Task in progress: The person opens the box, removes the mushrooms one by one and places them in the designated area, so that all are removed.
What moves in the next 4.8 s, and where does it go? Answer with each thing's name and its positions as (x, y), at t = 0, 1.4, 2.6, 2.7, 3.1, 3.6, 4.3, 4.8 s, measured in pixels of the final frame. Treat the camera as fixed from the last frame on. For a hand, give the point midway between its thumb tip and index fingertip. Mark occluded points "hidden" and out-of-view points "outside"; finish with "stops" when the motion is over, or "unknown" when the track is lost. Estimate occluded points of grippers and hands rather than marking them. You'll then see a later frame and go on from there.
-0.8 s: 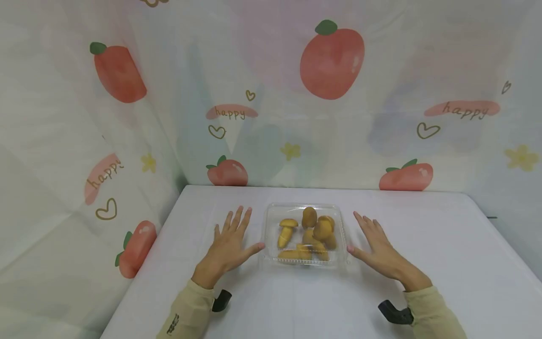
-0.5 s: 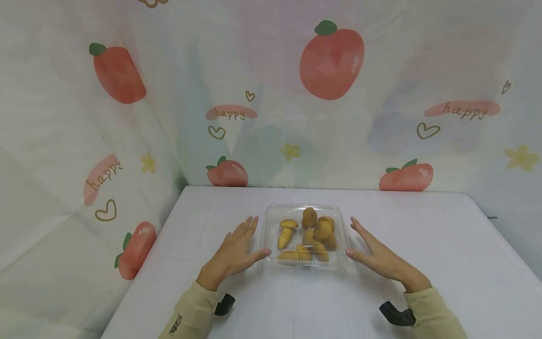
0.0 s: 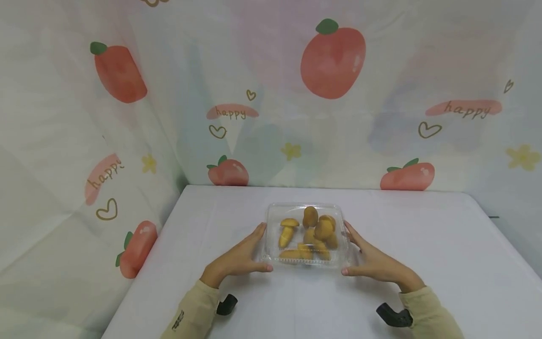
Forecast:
yellow-brown mushroom: (327, 234) (322, 226) (322, 223) (322, 222) (322, 223) (321, 224) stops
left hand: (278, 244) (275, 235) (278, 231) (277, 232) (275, 231) (275, 236) (274, 236) (272, 239)
right hand: (352, 244) (346, 239) (347, 234) (347, 234) (345, 234) (344, 236) stops

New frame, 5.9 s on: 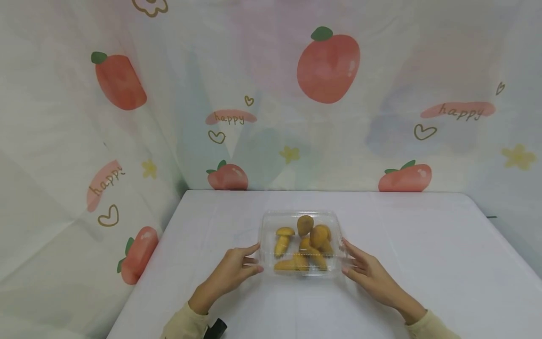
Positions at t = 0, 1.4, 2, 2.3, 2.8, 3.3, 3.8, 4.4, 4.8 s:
yellow-brown mushroom: (321, 239) (325, 254) stops
yellow-brown mushroom: (315, 255) (318, 269) stops
left hand: (272, 254) (269, 241) (265, 231) (264, 227) (265, 222) (269, 217) (271, 211) (272, 207) (272, 205)
right hand: (350, 252) (359, 240) (358, 233) (359, 227) (356, 220) (355, 217) (355, 210) (353, 204) (350, 201)

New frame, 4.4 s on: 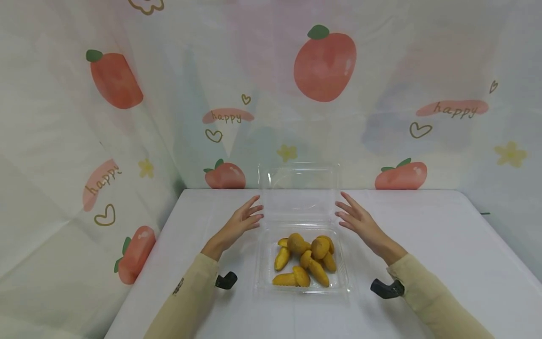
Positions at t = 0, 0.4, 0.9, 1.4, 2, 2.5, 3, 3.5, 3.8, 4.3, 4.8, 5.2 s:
left hand: (270, 205) (270, 203) (269, 203) (269, 205) (269, 208) (269, 210) (269, 213) (266, 212) (264, 212) (262, 211) (269, 213) (274, 221)

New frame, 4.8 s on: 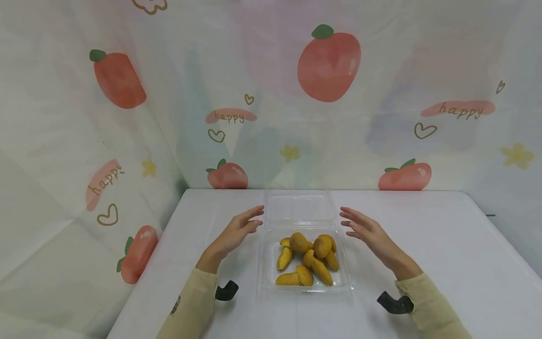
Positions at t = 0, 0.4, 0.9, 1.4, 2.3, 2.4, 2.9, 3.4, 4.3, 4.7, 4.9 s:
yellow-brown mushroom: (326, 252) (326, 252) (326, 252) (326, 252) (326, 252) (326, 252) (324, 250) (325, 251) (342, 232) (348, 229) (351, 227)
left hand: (272, 213) (276, 222) (278, 243) (278, 251) stops
right hand: (353, 215) (351, 221) (345, 230) (341, 237) (334, 245) (333, 244) (331, 243) (331, 245) (345, 226) (353, 221) (358, 220)

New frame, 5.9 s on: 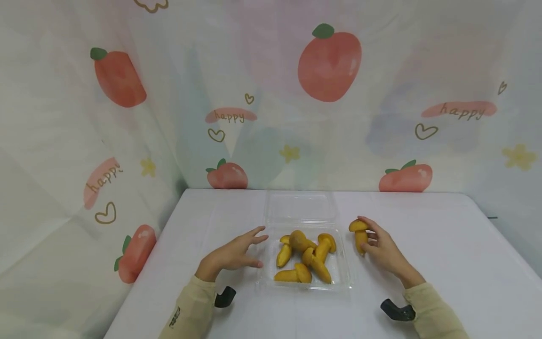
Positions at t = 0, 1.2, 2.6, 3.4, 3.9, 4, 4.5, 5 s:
right hand: (368, 229) (368, 233) (377, 224) (356, 224) (340, 232) (337, 234) (325, 245) (321, 252)

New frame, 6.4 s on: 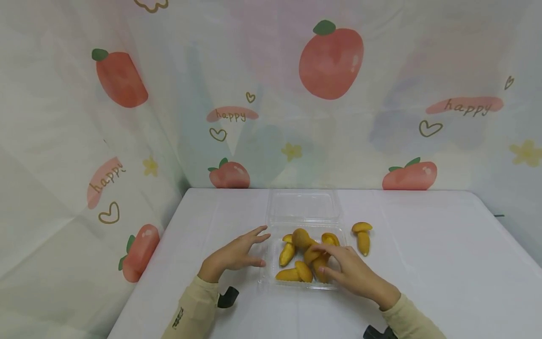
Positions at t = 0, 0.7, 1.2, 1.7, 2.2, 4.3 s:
yellow-brown mushroom: (320, 263) (329, 246) (341, 236) (360, 229) (376, 226) (384, 240)
right hand: (323, 259) (334, 242) (345, 233) (365, 224) (382, 222) (394, 232)

